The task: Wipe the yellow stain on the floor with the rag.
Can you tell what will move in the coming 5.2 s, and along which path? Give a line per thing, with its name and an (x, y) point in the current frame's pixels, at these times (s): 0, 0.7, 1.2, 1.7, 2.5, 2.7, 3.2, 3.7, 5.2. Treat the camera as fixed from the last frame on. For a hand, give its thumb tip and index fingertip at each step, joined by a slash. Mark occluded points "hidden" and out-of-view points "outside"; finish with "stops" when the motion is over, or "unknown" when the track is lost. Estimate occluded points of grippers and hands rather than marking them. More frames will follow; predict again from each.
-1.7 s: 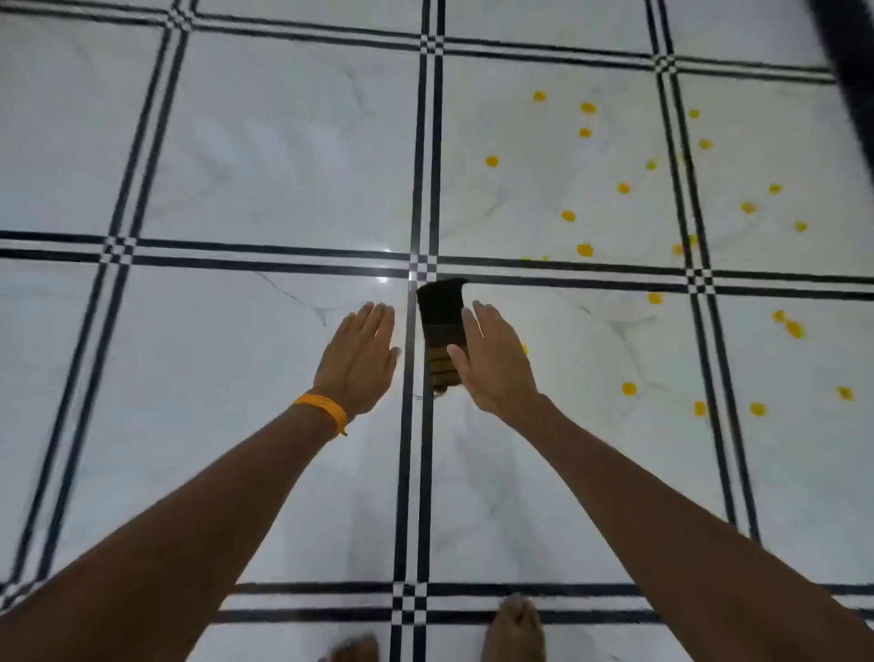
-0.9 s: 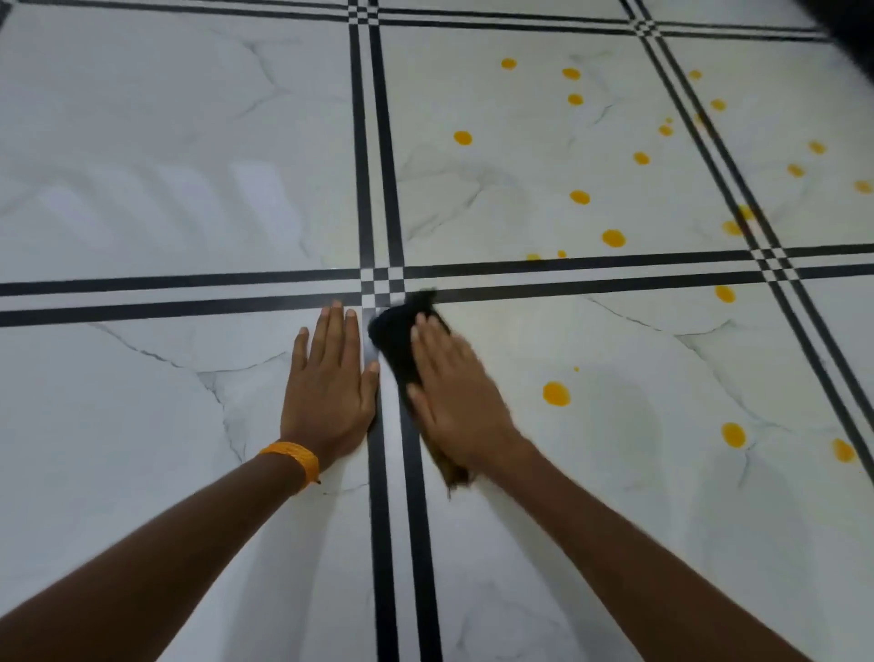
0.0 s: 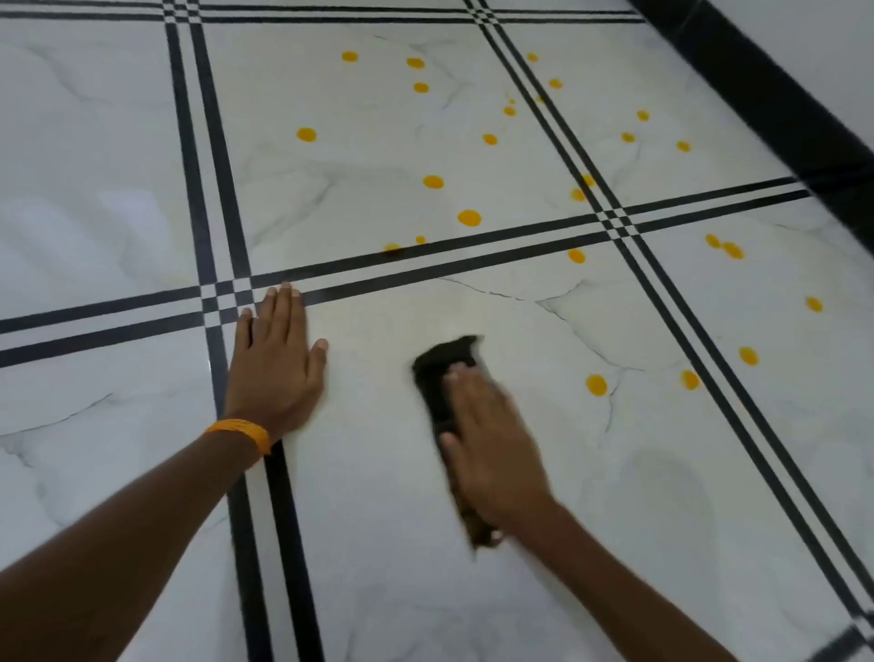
brown and black checked rag: (460, 437) (570, 400) (580, 382) (610, 434) (645, 433) (631, 379) (639, 399) (660, 405) (710, 371)
left hand: (319, 341)/(294, 294) (483, 346)/(463, 297) (501, 353)/(489, 305) (503, 353)/(491, 305) (537, 335)/(520, 299) (557, 313)/(539, 272) (554, 312)/(541, 269) (553, 311)/(540, 269) (560, 307)/(536, 271)
right hand: (447, 432)/(457, 375) (559, 382)/(590, 352) (570, 364)/(602, 335) (592, 422)/(613, 376) (635, 418)/(649, 374) (619, 359)/(641, 329) (622, 384)/(631, 343) (659, 337)/(671, 336) (676, 341)/(688, 321)

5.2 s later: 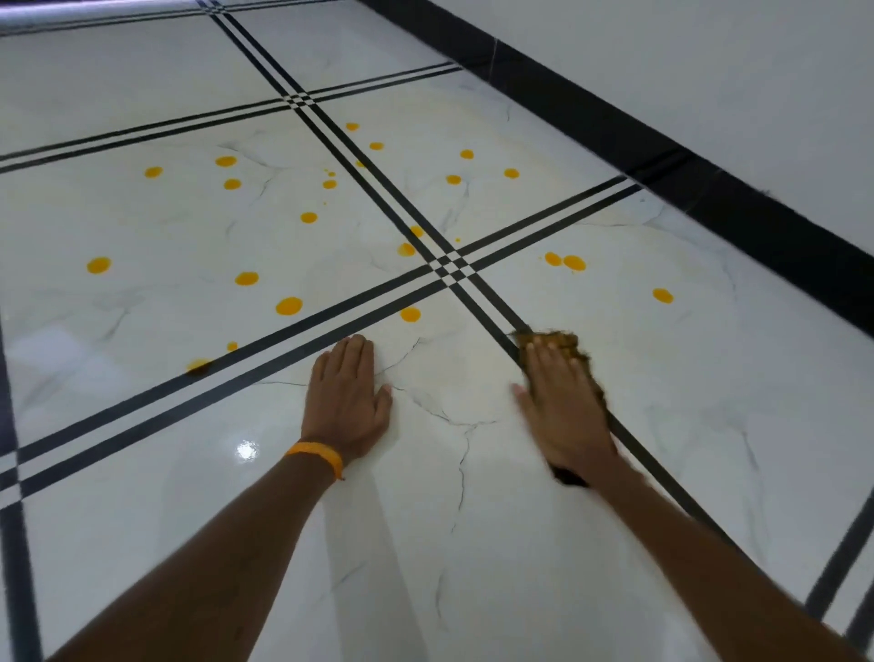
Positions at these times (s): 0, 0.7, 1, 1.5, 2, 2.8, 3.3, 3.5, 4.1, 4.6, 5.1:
brown and black checked rag: (563, 401) (555, 344) (678, 334) (617, 283) (567, 262) (439, 317) (450, 333) (513, 319) (529, 237) (562, 229) (535, 250)
left hand: (386, 381)/(365, 344) (392, 364)/(363, 323) (392, 363)/(363, 322) (395, 361)/(361, 324) (405, 354)/(363, 316) (403, 353)/(353, 318) (406, 353)/(356, 317) (402, 353)/(353, 317) (405, 306)/(364, 284) stops
right hand: (519, 381)/(538, 351) (514, 326)/(529, 302) (645, 305)/(671, 299) (587, 256)/(610, 253) (533, 234)/(554, 228) (400, 318)/(398, 285) (409, 338)/(402, 304) (474, 322)/(467, 290) (496, 227)/(503, 209) (527, 216)/(540, 206) (492, 244)/(499, 219)

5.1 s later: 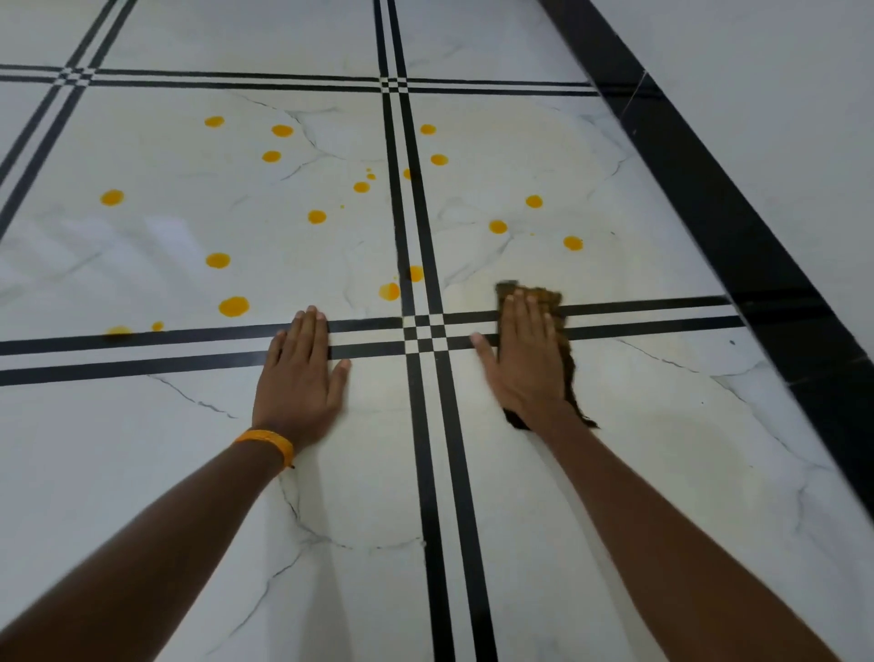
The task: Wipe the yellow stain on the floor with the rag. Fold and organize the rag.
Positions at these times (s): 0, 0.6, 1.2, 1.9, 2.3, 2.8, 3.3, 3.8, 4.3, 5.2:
brown and black checked rag: (535, 354) (516, 393) (508, 385) (518, 290) (555, 325) (566, 269) (534, 311) (500, 294) (536, 311) (541, 313)
left hand: (342, 360)/(319, 318) (357, 346)/(346, 324) (509, 320)/(500, 340) (428, 273)/(425, 284) (539, 220)/(548, 189) (523, 279)/(522, 279) (541, 165)/(566, 205) (484, 141)/(536, 201) (434, 240)/(447, 254) (463, 298)/(474, 226)
right hand: (480, 328)/(515, 297) (531, 362)/(529, 362) (496, 352)/(503, 331) (568, 236)/(565, 238) (542, 199)/(533, 201) (734, 7)/(709, 16) (560, 248)/(516, 301) (585, 248)/(506, 309) (591, 253)/(585, 255) (619, 320)/(625, 268)

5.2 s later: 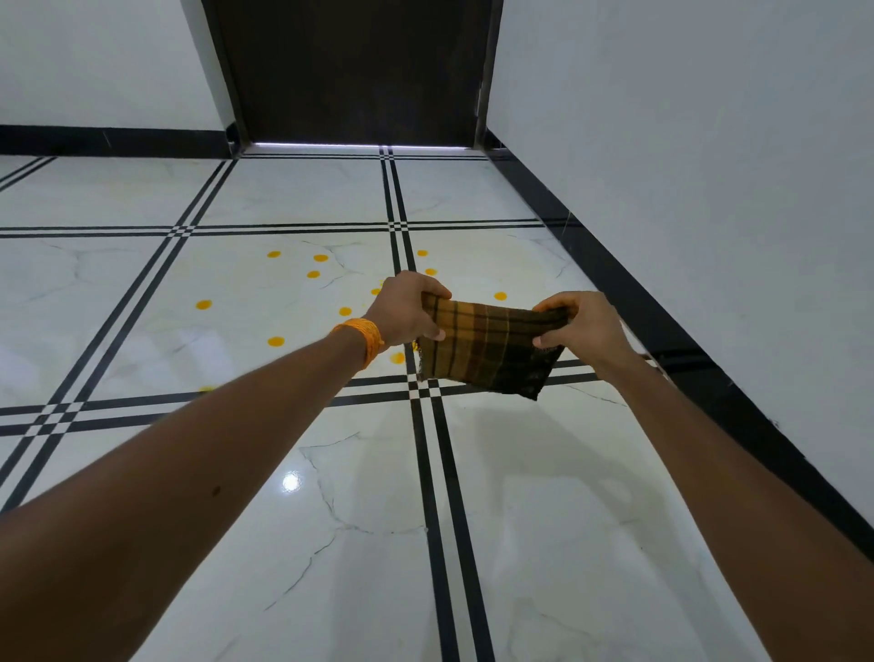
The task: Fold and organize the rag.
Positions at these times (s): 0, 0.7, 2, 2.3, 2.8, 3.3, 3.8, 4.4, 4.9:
brown and black checked rag: (489, 345) (455, 347) (492, 348) (484, 321) (488, 317) (494, 315) (455, 313) (304, 197) outside
left hand: (442, 337)/(447, 299) (450, 272)/(457, 286) (446, 321)/(454, 300) (434, 320)/(432, 292) (438, 295)/(424, 297) (484, 346)/(495, 299) (457, 305)/(446, 274) (253, 165)/(262, 167) outside
right hand: (535, 347)/(534, 318) (491, 338)/(466, 342) (517, 332)/(523, 332) (529, 339)/(527, 299) (533, 304)/(528, 312) (468, 303)/(447, 265) (461, 276)/(440, 307) (298, 153)/(276, 149) outside

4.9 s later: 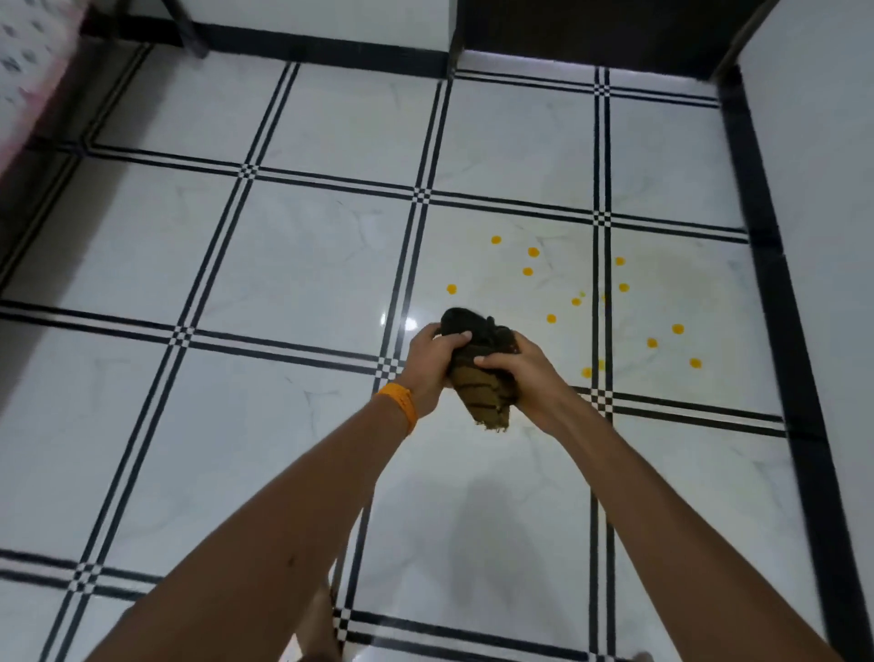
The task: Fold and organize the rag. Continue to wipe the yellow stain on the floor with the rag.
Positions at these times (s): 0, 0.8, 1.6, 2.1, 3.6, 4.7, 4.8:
brown and black checked rag: (479, 367) (393, 325) (420, 342) (450, 326) (493, 360) (495, 344) (485, 360)
left hand: (469, 339)/(464, 332) (380, 315)/(392, 295) (405, 297)/(408, 280) (414, 276)/(413, 258) (446, 298)/(450, 277) (459, 300)/(465, 281) (459, 299)/(465, 281)
right hand: (476, 364)/(477, 340) (389, 325)/(402, 303) (413, 328)/(427, 313) (442, 311)/(460, 300) (486, 341)/(510, 336) (489, 327)/(512, 321) (479, 343)/(500, 332)

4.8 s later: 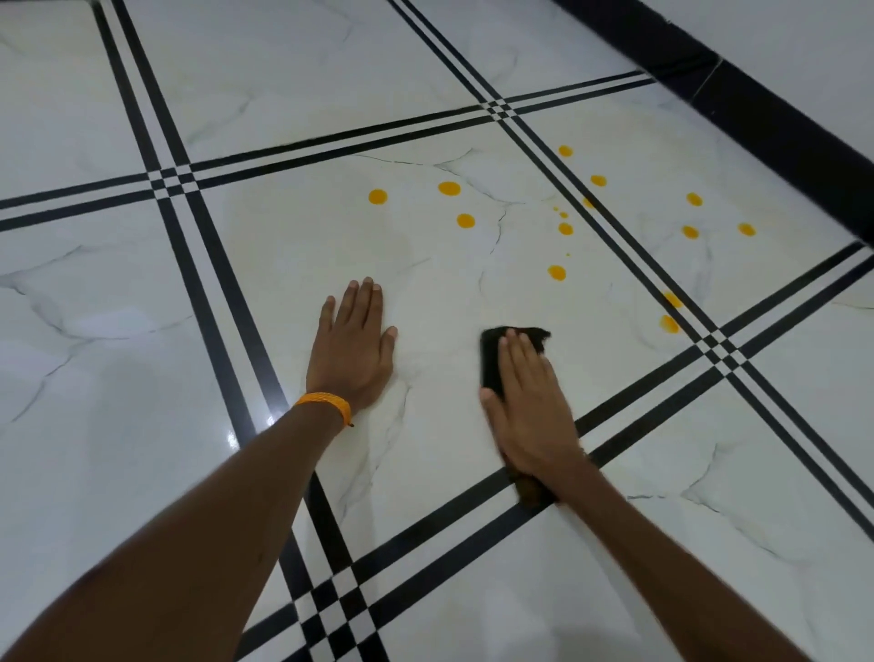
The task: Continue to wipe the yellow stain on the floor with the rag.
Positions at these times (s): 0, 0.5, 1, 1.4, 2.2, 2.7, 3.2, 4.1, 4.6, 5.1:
brown and black checked rag: (522, 412) (543, 349) (524, 295) (529, 266) (500, 234) (482, 188) (429, 161) (497, 191) (517, 236) (606, 307)
left hand: (388, 327)/(373, 286) (388, 327)/(374, 285) (387, 326)/(374, 283) (340, 248)/(324, 217) (340, 236)/(321, 200) (341, 233)/(320, 198) (340, 232)/(313, 197) (336, 234)/(313, 201) (336, 237)/(314, 204) (504, 248)/(482, 216)
right hand: (489, 387)/(508, 340) (514, 322)/(533, 290) (490, 274)/(500, 251) (508, 245)/(508, 223) (468, 217)/(483, 197) (441, 159)/(470, 149) (386, 134)/(419, 123) (460, 163)/(493, 157) (476, 212)/(507, 195) (569, 279)/(596, 259)

